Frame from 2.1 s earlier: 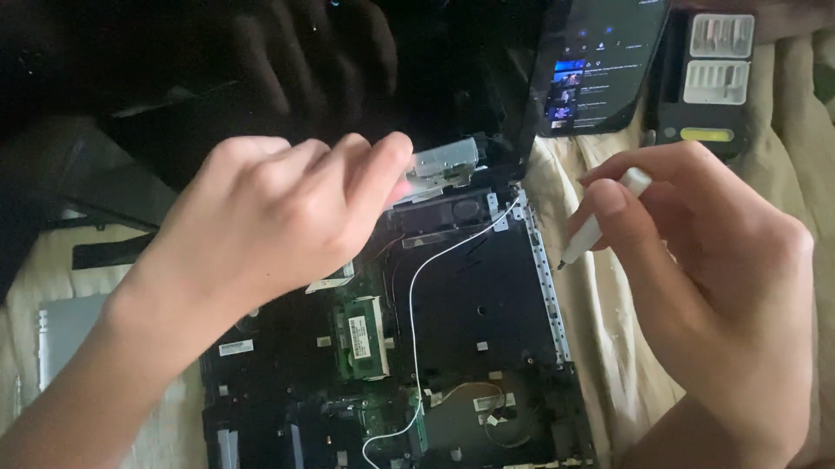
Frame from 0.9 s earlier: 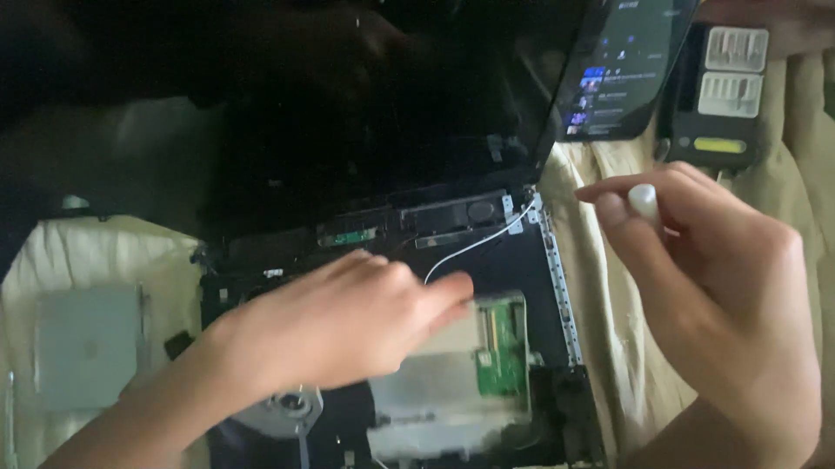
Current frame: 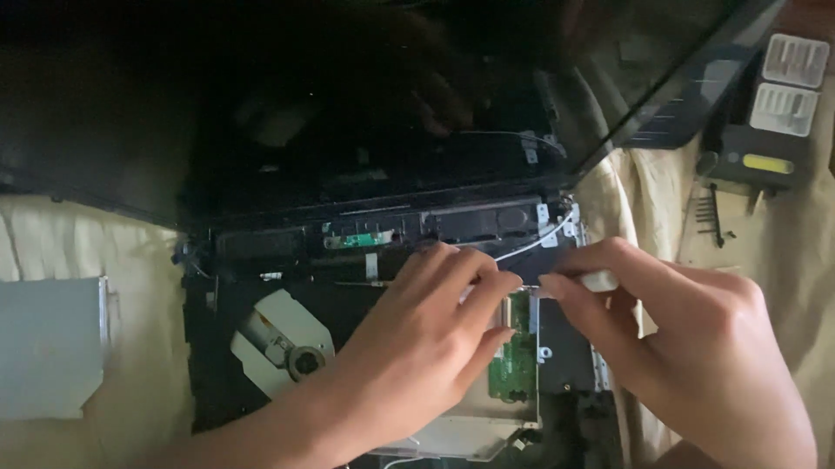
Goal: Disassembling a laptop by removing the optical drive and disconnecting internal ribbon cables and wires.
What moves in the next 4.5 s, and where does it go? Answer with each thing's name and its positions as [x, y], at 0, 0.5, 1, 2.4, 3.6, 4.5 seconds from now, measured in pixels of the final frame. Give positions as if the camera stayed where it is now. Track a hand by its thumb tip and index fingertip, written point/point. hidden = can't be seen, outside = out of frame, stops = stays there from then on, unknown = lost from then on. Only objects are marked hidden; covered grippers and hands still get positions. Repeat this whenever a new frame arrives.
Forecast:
optical drive with metal casing and black tray: [385, 367] [373, 358] [372, 360] [375, 362] [367, 358] [372, 352]
white precision screwdriver: [584, 283] [558, 307] hidden [577, 293] [538, 283] [547, 281]
left hand: [505, 335]/[517, 288] [504, 361]/[506, 286] [550, 326]/[553, 289] [537, 292]/[566, 295] [547, 295]/[563, 261] [486, 315]/[506, 276]
right hand: [560, 293]/[568, 285] [533, 309]/[531, 299] [550, 289]/[552, 295] [552, 284]/[614, 333] [548, 277]/[553, 268] [537, 270]/[542, 272]

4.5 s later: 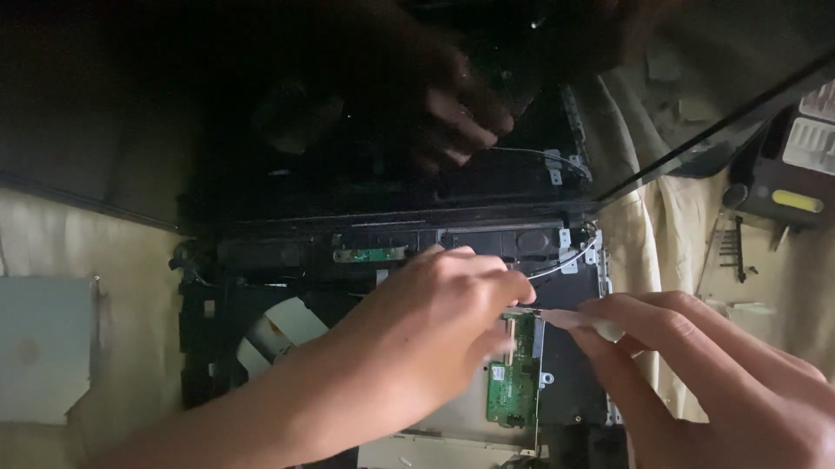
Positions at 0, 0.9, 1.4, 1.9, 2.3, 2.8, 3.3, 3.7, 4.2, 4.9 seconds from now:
white precision screwdriver: [584, 323] [578, 334] [577, 349] [573, 337] [595, 331] [577, 342] [602, 338] [595, 332] [585, 323] [571, 333]
left hand: [508, 345]/[529, 304] [486, 333]/[563, 301] [561, 345]/[563, 339] [565, 349]/[575, 334] [565, 321]/[589, 332] [577, 347]/[572, 340] [577, 351]/[589, 335] [575, 345]/[591, 331] [571, 341]/[590, 328] [575, 352]/[584, 322]
right hand: [574, 309]/[580, 313] [571, 326]/[573, 324] [554, 373]/[557, 321] [597, 328]/[577, 344] [579, 326]/[593, 326] [636, 329]/[570, 325] [578, 358]/[603, 316] [566, 359]/[569, 310] [590, 363]/[583, 314] [572, 337]/[580, 330]

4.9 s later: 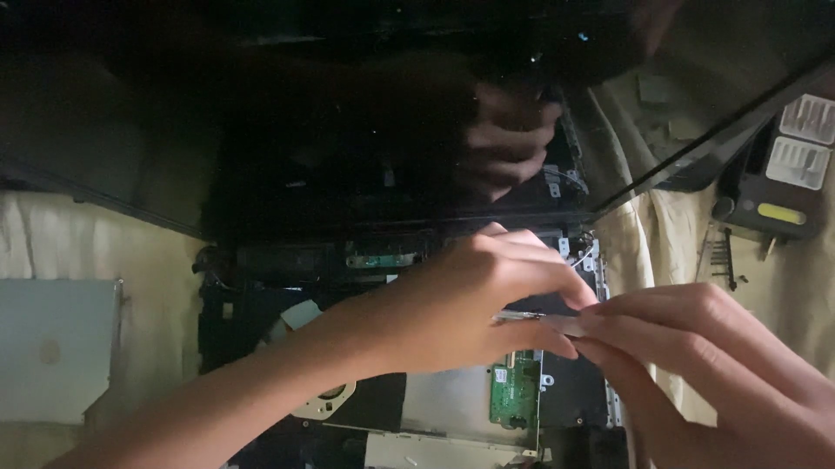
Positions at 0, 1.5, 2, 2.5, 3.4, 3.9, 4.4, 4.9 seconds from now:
optical drive with metal casing and black tray: [401, 382] [406, 392] [406, 392] [406, 392] [389, 375] [384, 370] [389, 342] [374, 348]
white precision screwdriver: [570, 326] hidden hidden hidden [784, 128] outside outside [521, 377]
left hand: [574, 347]/[583, 319] [676, 367]/[669, 365] [715, 369]/[705, 379] [449, 399]/[461, 375] [489, 439]/[478, 422] outside/[430, 418] [468, 446]/[440, 364] [457, 464]/[428, 356]

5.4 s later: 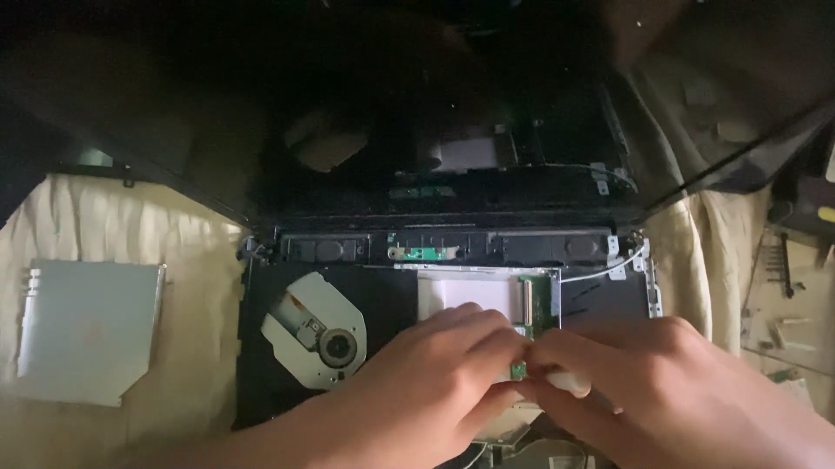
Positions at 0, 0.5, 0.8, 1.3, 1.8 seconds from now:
white precision screwdriver: [564, 380] [567, 392] [568, 395] [557, 395] [544, 396]
left hand: [523, 395]/[518, 371] [517, 387]/[506, 380] [530, 417]/[511, 374] [535, 403]/[509, 389] [531, 403]/[563, 363]
right hand: [523, 396]/[544, 384] [524, 402]/[538, 390] [528, 403]/[537, 385] [524, 399]/[516, 382] [516, 403]/[579, 426]

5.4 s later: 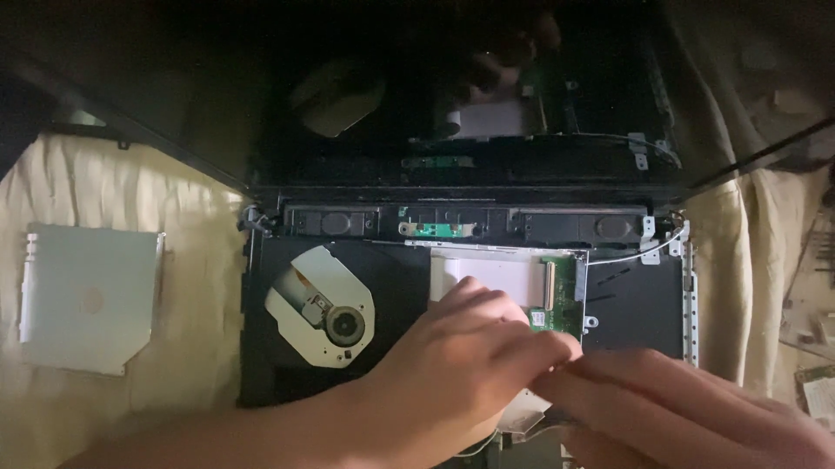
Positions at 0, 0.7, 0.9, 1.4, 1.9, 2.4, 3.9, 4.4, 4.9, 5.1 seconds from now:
optical drive with metal casing and black tray: [424, 328] [420, 332] [420, 332] [421, 331] [418, 333] [414, 338] [419, 346] [419, 346] [419, 346] [417, 338]
white precision screwdriver: hidden hidden hidden hidden [577, 392] hidden outside outside outside outside
left hand: [540, 374]/[567, 355] [536, 365]/[545, 346] [539, 382]/[548, 344] [530, 375]/[558, 333] [557, 386]/[558, 371] [557, 400]/[564, 370] [645, 427]/[648, 383] [797, 356]/[798, 387] [767, 353]/[796, 347] [512, 338]/[519, 300]
right hand: [555, 443]/[536, 396] [557, 388]/[543, 373] [577, 404]/[561, 395] [557, 387]/[560, 385] [534, 411]/[544, 390] [550, 444]/[542, 377] outside outside unknown

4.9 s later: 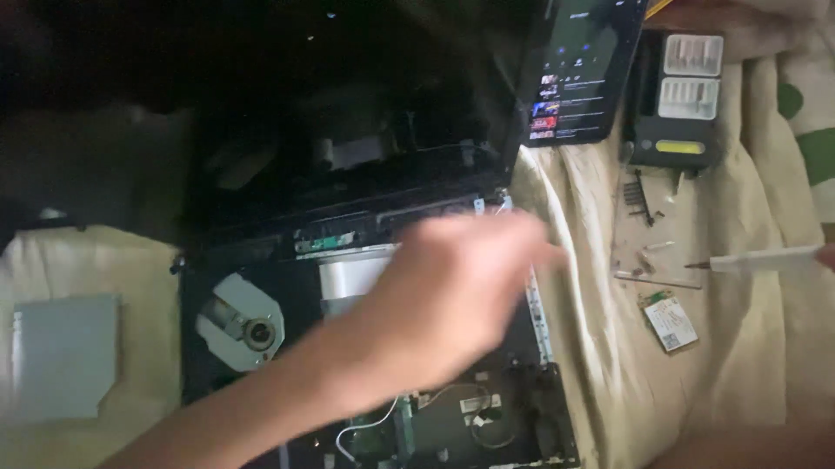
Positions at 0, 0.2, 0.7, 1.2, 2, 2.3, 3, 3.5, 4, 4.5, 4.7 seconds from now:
optical drive with metal casing and black tray: [320, 328] [326, 325] [343, 329] [340, 330] [338, 327] [337, 328] [332, 325] [328, 326] [323, 326] [312, 322] [316, 325]
white precision screwdriver: [769, 289] [771, 287] [564, 279] [570, 259] [466, 237] [470, 240] [465, 243] [469, 249] [461, 254] [469, 252] [474, 250]
left hand: [537, 272]/[562, 265] [382, 305]/[383, 275] [427, 352]/[424, 296] [440, 340]/[434, 295] [427, 328]/[423, 303] [423, 333]/[432, 299] [414, 346]/[418, 306] [415, 356]/[421, 313] [403, 362]/[416, 313] [401, 346]/[389, 281] [403, 378]/[384, 265]

